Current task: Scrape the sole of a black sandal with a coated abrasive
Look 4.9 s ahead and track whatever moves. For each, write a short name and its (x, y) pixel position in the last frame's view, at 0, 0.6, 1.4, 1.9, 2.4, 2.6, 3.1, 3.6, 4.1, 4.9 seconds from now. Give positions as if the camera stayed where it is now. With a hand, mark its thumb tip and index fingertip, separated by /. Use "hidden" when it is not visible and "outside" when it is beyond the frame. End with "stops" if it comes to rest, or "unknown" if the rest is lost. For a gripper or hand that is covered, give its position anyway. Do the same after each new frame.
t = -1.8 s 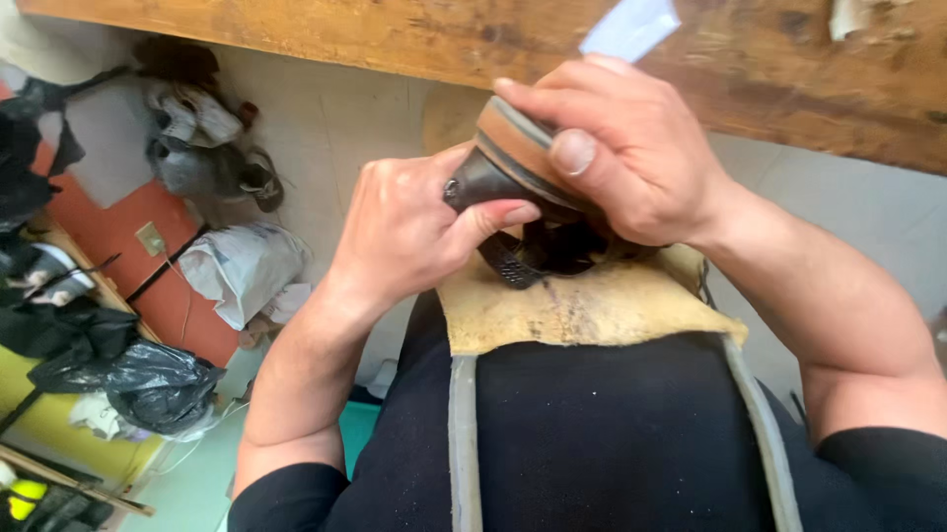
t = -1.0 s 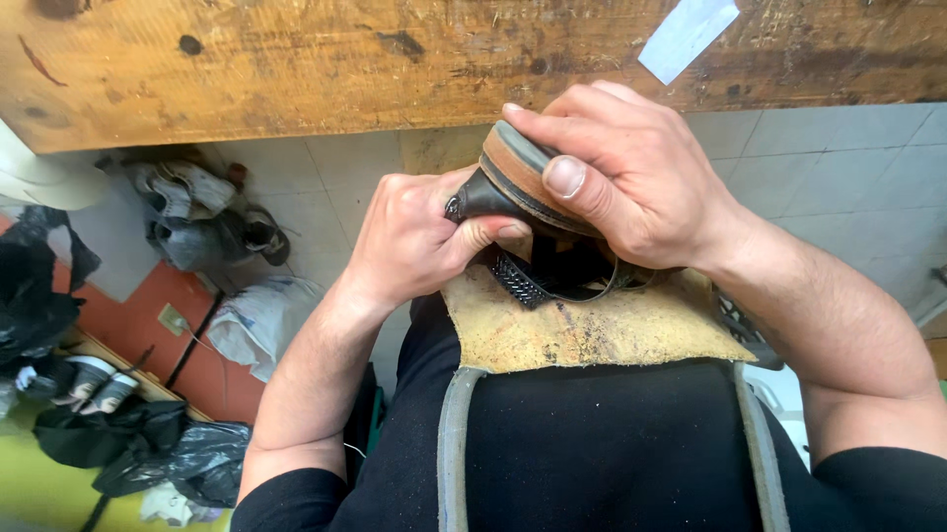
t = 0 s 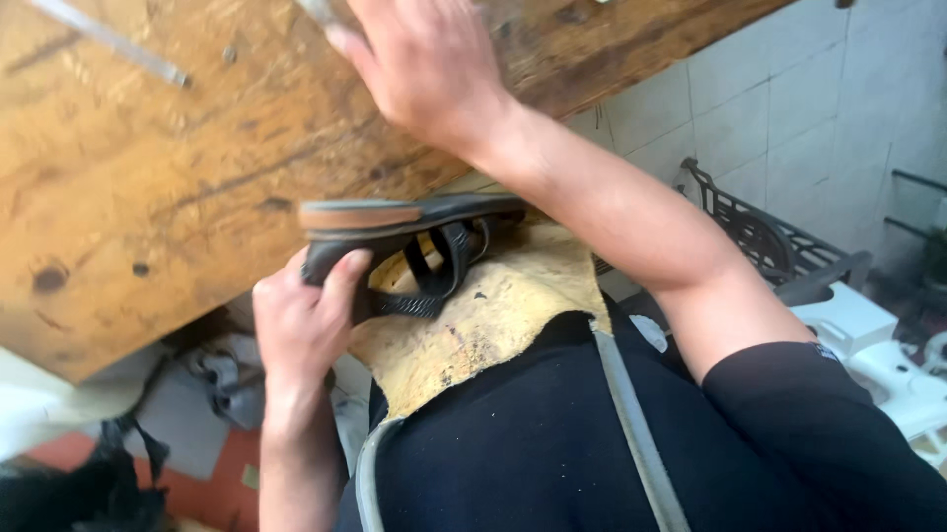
black sandal: (407, 244) (462, 189) (418, 171) (416, 147) (425, 138) (433, 141) (460, 148) (476, 145) (482, 142) (485, 128)
small piece of sandpaper: hidden hidden (448, 138) (444, 138) (459, 113) (465, 114) (495, 104) (497, 98) (484, 95) (470, 71)
left hand: (362, 253)/(340, 276) (420, 184)/(386, 219) (421, 160)/(379, 126) (416, 123)/(393, 108) (447, 126)/(399, 104) (449, 136)/(395, 96) (481, 183)/(392, 82) (490, 165)/(405, 75) (498, 153)/(411, 85) (504, 136)/(411, 74)
right hand: (343, 28)/(370, 12) outside (469, 146)/(470, 145) (468, 151)/(464, 148) (480, 128)/(480, 126) (484, 127)/(483, 127) (511, 121)/(508, 126) (516, 124)/(515, 119) (501, 105)/(518, 95) (487, 81)/(504, 81)

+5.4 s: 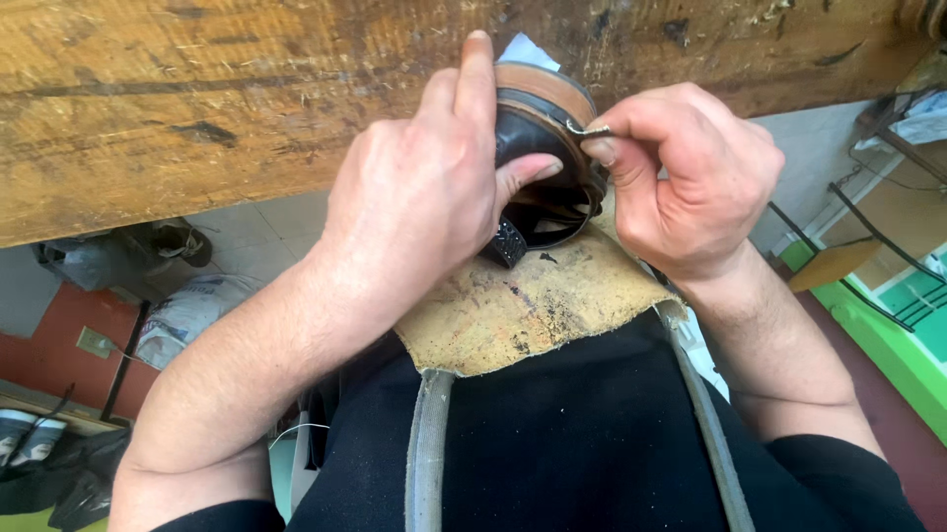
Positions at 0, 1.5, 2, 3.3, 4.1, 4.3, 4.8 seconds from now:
small piece of sandpaper: (586, 132) (573, 105) (569, 96) (585, 104) (602, 122) (577, 95) (592, 92)
right hand: (593, 125)/(599, 123) (592, 105)/(603, 99) (586, 100)/(592, 97) (594, 104)/(594, 116) (601, 121)/(600, 115) (602, 97)/(594, 93) (609, 109)/(593, 97)

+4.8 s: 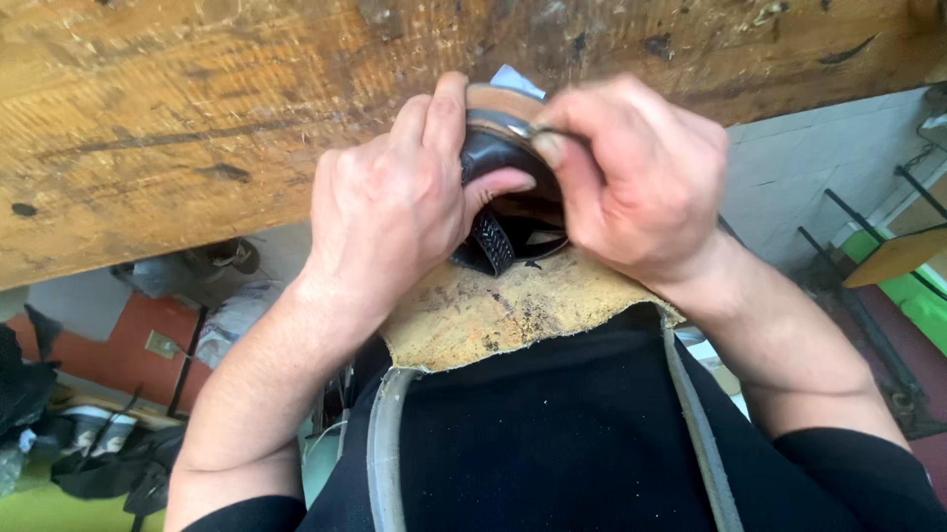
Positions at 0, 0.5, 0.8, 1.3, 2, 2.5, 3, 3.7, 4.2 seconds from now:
small piece of sandpaper: (536, 129) (562, 146) (534, 123) (551, 136) (526, 125) (545, 144) (549, 140) (548, 142) (541, 127)
right hand: (546, 147)/(545, 129) (563, 160)/(563, 149) (556, 134)/(551, 125) (557, 154)/(563, 141) (541, 123)/(544, 120) (544, 145)/(551, 137) (547, 141)/(555, 150) (549, 143)/(553, 142) (551, 127)/(554, 141)

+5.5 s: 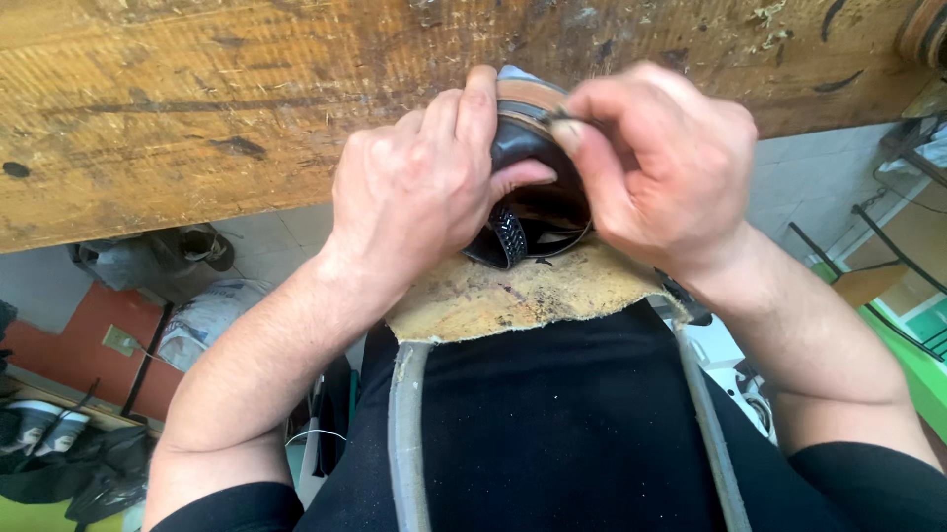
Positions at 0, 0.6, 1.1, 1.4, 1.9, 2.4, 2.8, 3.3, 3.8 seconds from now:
black sandal: (533, 160) (543, 157) (544, 165) (537, 177) (534, 191) (525, 186) (518, 183) stops
small piece of sandpaper: (553, 117) (557, 79) (623, 15) outside hidden hidden hidden hidden hidden
left hand: (557, 168)/(475, 69) (556, 159)/(472, 65) (556, 174)/(478, 70) (549, 188)/(482, 73) (538, 207)/(487, 86) (551, 191)/(490, 77) (555, 190)/(485, 67) (546, 192)/(479, 79) (561, 201)/(476, 84)
right hand: (572, 115)/(577, 122) (563, 74)/(570, 72) (647, 4)/outside (662, 39)/outside (566, 209)/(518, 106) (560, 209)/(521, 116) (550, 167)/(529, 147) (514, 148)/(571, 163) (539, 167)/(557, 148)

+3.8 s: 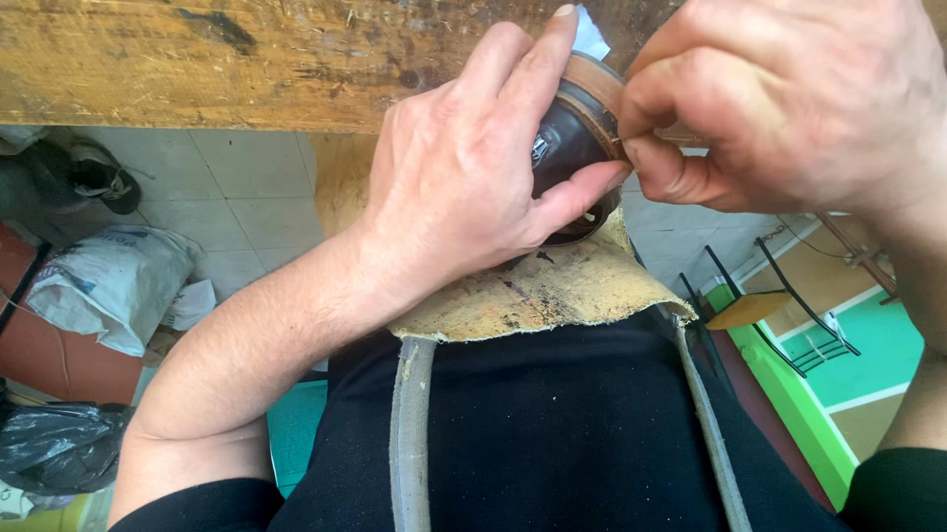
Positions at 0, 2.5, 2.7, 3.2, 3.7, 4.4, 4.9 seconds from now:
black sandal: (577, 140) (558, 188) (563, 178) (555, 153) (561, 140) stops
small piece of sandpaper: hidden hidden (728, 71) (633, 141) (609, 123) (609, 126) (616, 133)
left hand: (621, 174)/(561, 12) (561, 195)/(514, 39) (565, 175)/(490, 29) (579, 162)/outside (579, 167)/outside (584, 167)/(526, 11) (588, 168)/(524, 10)
right hand: (624, 126)/(641, 109) outside/(716, 40) (719, 67)/(698, 67) (631, 148)/(636, 126) (612, 124)/(637, 115) (607, 125)/(627, 133) (605, 124)/(629, 138)

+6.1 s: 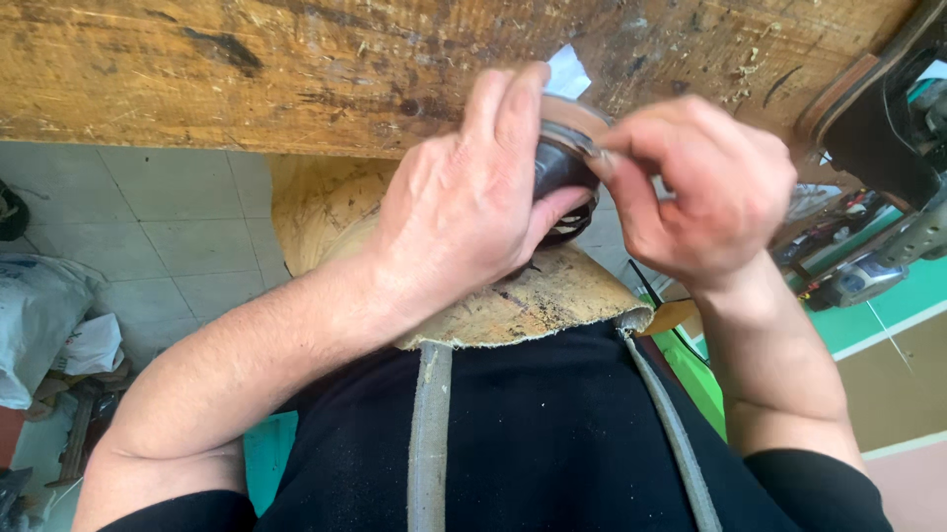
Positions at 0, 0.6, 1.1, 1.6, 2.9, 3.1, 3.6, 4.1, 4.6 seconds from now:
small piece of sandpaper: (598, 152) (600, 161) (604, 167) (609, 167) (607, 162) (611, 162) (604, 162) (597, 149) (671, 159)
left hand: (595, 194)/(537, 67) (596, 197)/(546, 72) (594, 199)/(546, 84) (600, 198)/(545, 87) (596, 197)/(546, 90) (598, 201)/(544, 96) (597, 199)/(545, 92) (599, 201)/(550, 98) (590, 198)/(551, 85)
right hand: (601, 148)/(607, 151) (608, 160)/(611, 150) (611, 164)/(614, 155) (610, 166)/(618, 160) (617, 168)/(619, 150) (620, 162)/(619, 157) (624, 160)/(618, 155) (626, 156)/(620, 145) (673, 163)/(675, 167)

